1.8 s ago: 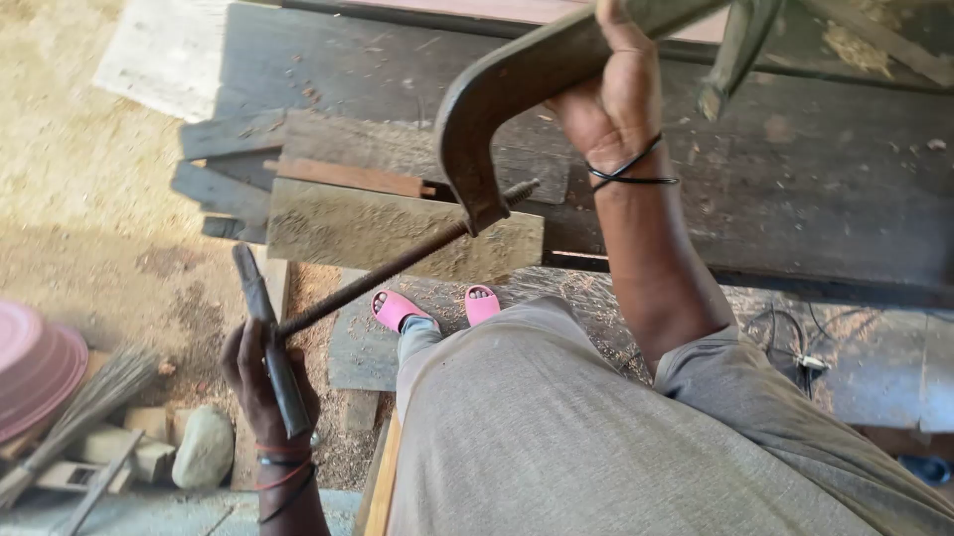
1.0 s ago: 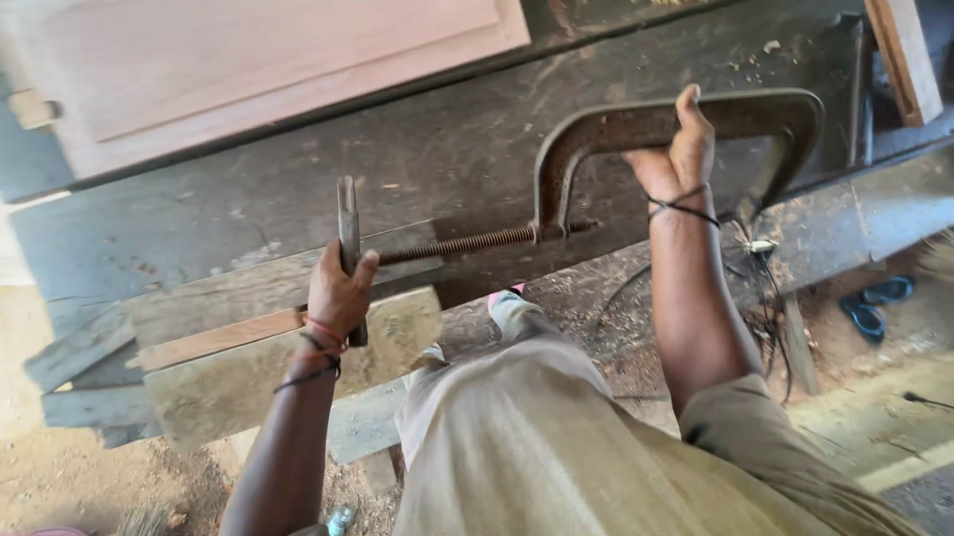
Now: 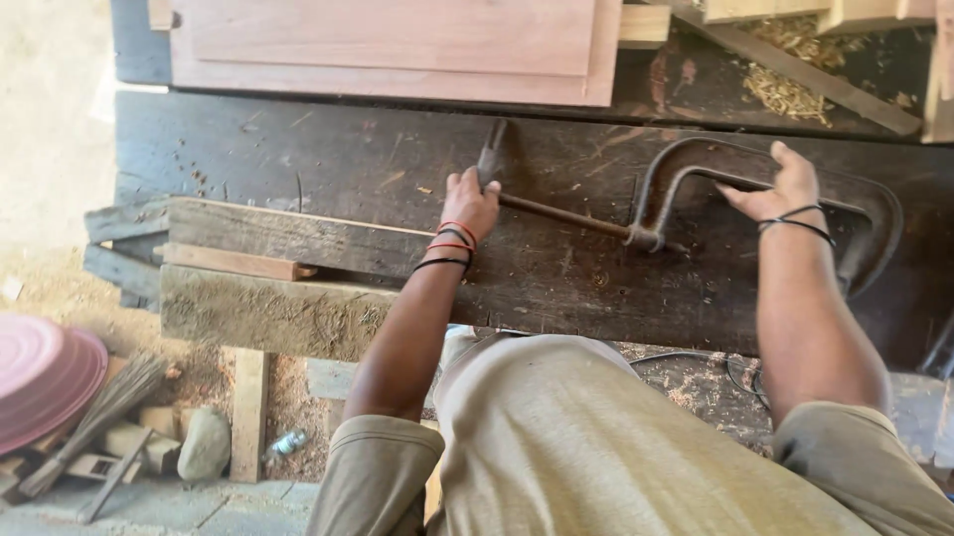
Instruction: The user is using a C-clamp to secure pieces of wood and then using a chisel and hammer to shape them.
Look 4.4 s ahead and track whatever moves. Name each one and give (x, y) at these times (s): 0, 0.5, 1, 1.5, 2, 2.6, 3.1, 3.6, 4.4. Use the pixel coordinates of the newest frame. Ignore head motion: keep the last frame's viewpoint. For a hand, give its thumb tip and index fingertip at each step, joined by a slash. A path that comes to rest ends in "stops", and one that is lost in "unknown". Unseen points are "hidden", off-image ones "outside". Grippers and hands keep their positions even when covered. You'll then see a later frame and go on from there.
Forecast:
large metal C-clamp: (678, 158) (665, 161) (628, 97) stops
weathered brown plank: (306, 241) (306, 241) (306, 241) (306, 241) (271, 205) (249, 207) (259, 178) (264, 178) (41, 355)
left hand: (494, 183)/(474, 168) (507, 199)/(482, 175) (454, 338)/(459, 295) (369, 475)/(362, 476) (319, 351)/(322, 341) (271, 284)/(287, 284) (292, 285)/(300, 289) (280, 284)/(299, 282) (216, 423)/(242, 396)
right hand: (772, 141)/(749, 139) (705, 125)/(697, 137) (385, 247)/(394, 205) (365, 238)/(345, 165) (349, 228)/(323, 155) (317, 231)/(296, 172) (318, 204)/(298, 144) (321, 198)/(295, 136) (94, 339)/(24, 332)

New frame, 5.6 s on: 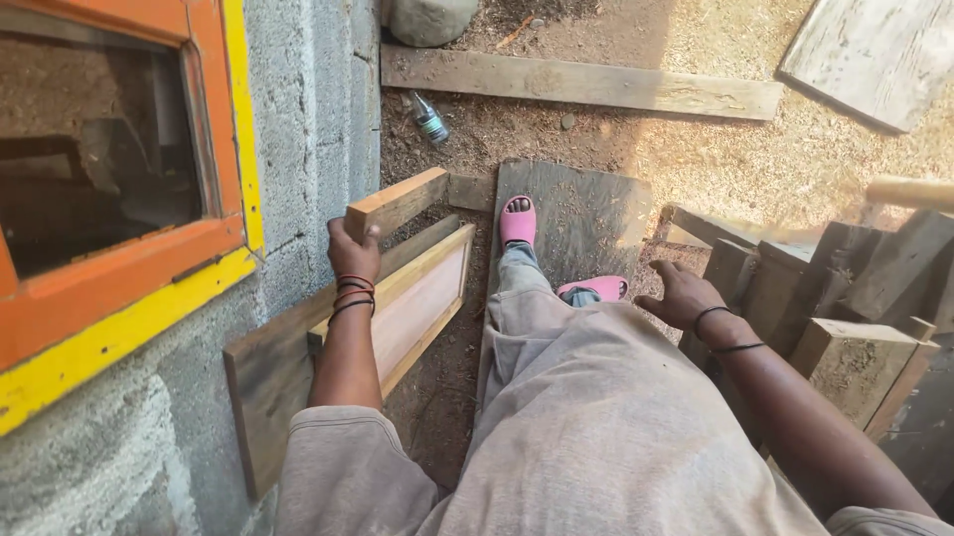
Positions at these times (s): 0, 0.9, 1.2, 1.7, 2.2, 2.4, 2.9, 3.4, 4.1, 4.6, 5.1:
weathered brown plank: (398, 203) (515, 110) stops
left hand: (376, 228)/(350, 220) (471, 254)/(455, 244) (471, 215)/(457, 210) (499, 161)/(481, 161) outside outside outside outside outside outside/(476, 1) outside
right hand: (637, 301)/(655, 262) (655, 281)/(670, 283) (664, 222)/(677, 220) (680, 163)/(699, 157) outside outside (726, 61)/(729, 68) (725, 53)/(722, 64) (713, 53)/(712, 60) (729, 21)/(730, 23) (758, 18)/outside

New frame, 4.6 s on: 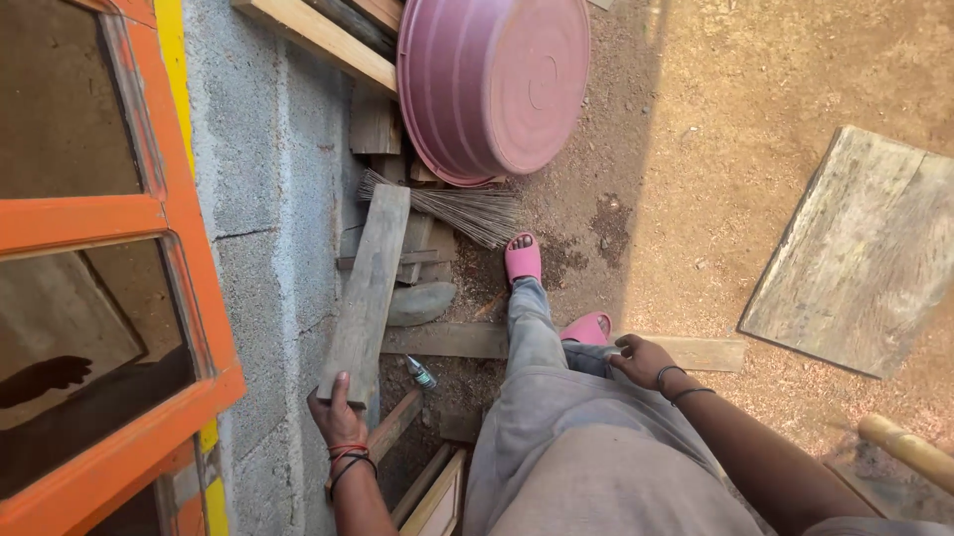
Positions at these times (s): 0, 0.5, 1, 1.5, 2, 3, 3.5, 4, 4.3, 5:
long grey plank: (367, 290) (589, 342) (714, 510) outside outside outside outside outside outside outside
left hand: (341, 371)/(327, 362) (513, 323)/(512, 287) (723, 379)/(737, 368) outside outside outside outside outside outside outside
right hand: (607, 357)/(618, 343) (614, 394)/(665, 353) (619, 500)/(677, 518) outside outside outside outside outside stops

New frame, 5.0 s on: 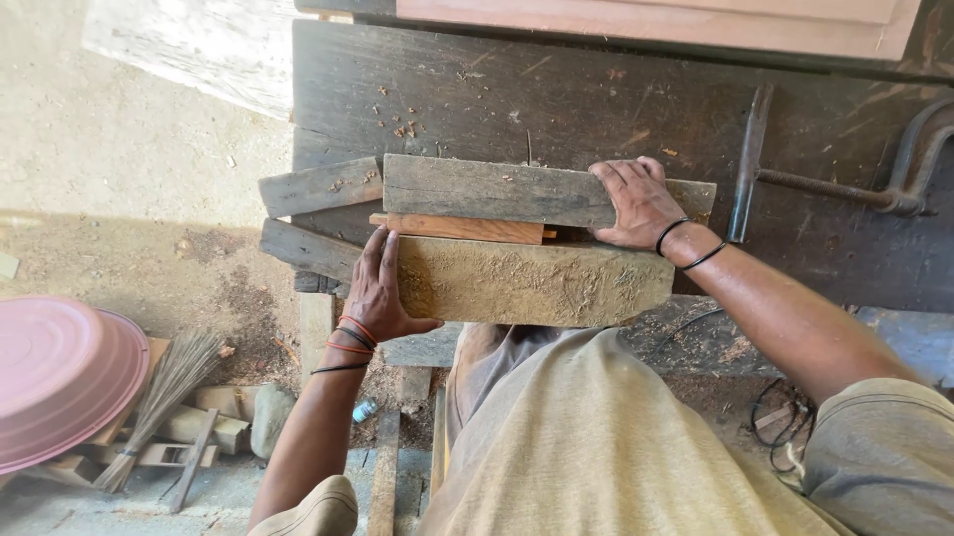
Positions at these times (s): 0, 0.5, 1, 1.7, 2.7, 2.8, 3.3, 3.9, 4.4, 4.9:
large metal C-clamp: (927, 127) (927, 127) (927, 127) (927, 127) (927, 127) (927, 127) (927, 127) (949, 86) outside outside
long grey plank: (544, 195) (544, 185) (544, 186) (545, 183) (540, 151) stops
left hand: (438, 323)/(389, 229) (440, 316)/(392, 224) (439, 313)/(396, 224) (446, 312)/(405, 224) (454, 307)/(409, 221) (471, 282)/(428, 206) (793, 164)/(797, 129) (733, 109)/(703, 77) (775, 134)/(770, 85) (712, 299)/(697, 281)
right hand: (597, 234)/(594, 166) (582, 231)/(596, 146) (601, 235)/(621, 171) (563, 231)/(561, 156) (655, 216)/(703, 157) (725, 214)/(779, 170) outside outside outside outside

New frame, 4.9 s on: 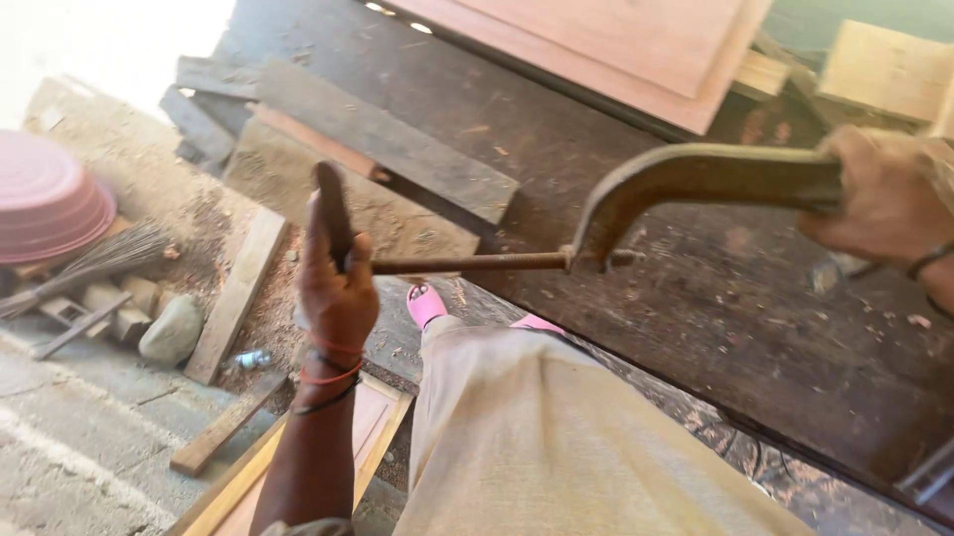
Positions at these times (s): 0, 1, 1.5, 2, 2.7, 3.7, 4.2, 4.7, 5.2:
large metal C-clamp: (641, 179) (160, 167) (164, 190) (172, 193) (182, 197) (217, 207) (205, 209) (221, 206) (213, 216)
left hand: (361, 241)/(317, 199) (159, 371)/(128, 381) (174, 382)/(136, 391) (178, 377)/(150, 383) (199, 382)/(165, 391) (255, 379)/(258, 373) (261, 393)/(234, 371) (282, 398)/(284, 383) (248, 387)/(257, 383)
right hand: (795, 213)/(820, 167) (224, 66)/(198, 63) (225, 84)/(200, 82) (232, 86)/(206, 84) (240, 93)/(217, 93) (233, 100)/(211, 97) (249, 98)/(225, 86) (252, 98)/(229, 86) (250, 107)/(224, 97)

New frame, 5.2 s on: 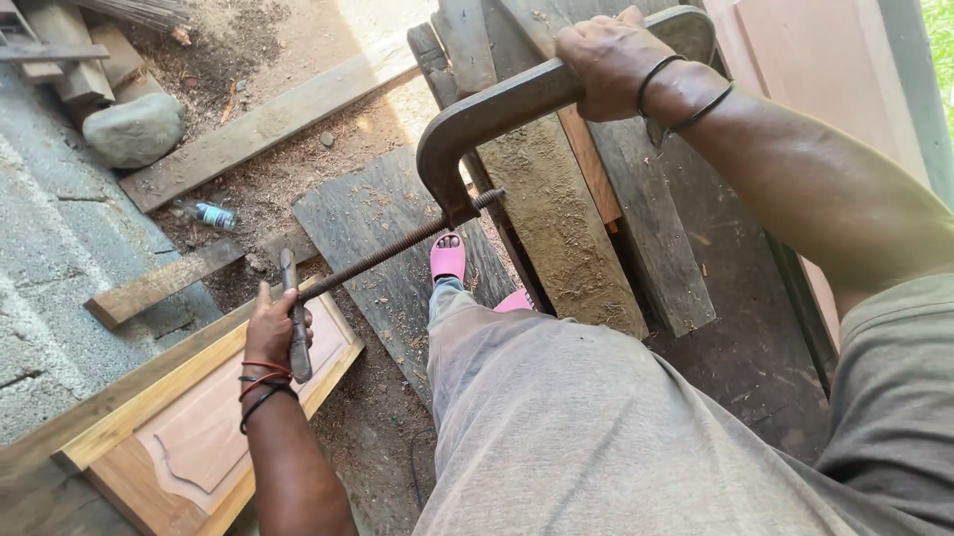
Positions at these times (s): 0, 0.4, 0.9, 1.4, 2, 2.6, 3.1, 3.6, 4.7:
left hand: (287, 288)/(290, 282) (299, 310)/(293, 273) (263, 282)/(282, 294) (266, 348)/(286, 289) (277, 323)/(294, 320) (270, 331)/(283, 301) (286, 328)/(289, 315) (276, 301)/(286, 287) (263, 310)/(263, 290)
right hand: (584, 94)/(575, 60) (591, 99)/(578, 64) (586, 97)/(571, 64) (583, 103)/(567, 68) stops

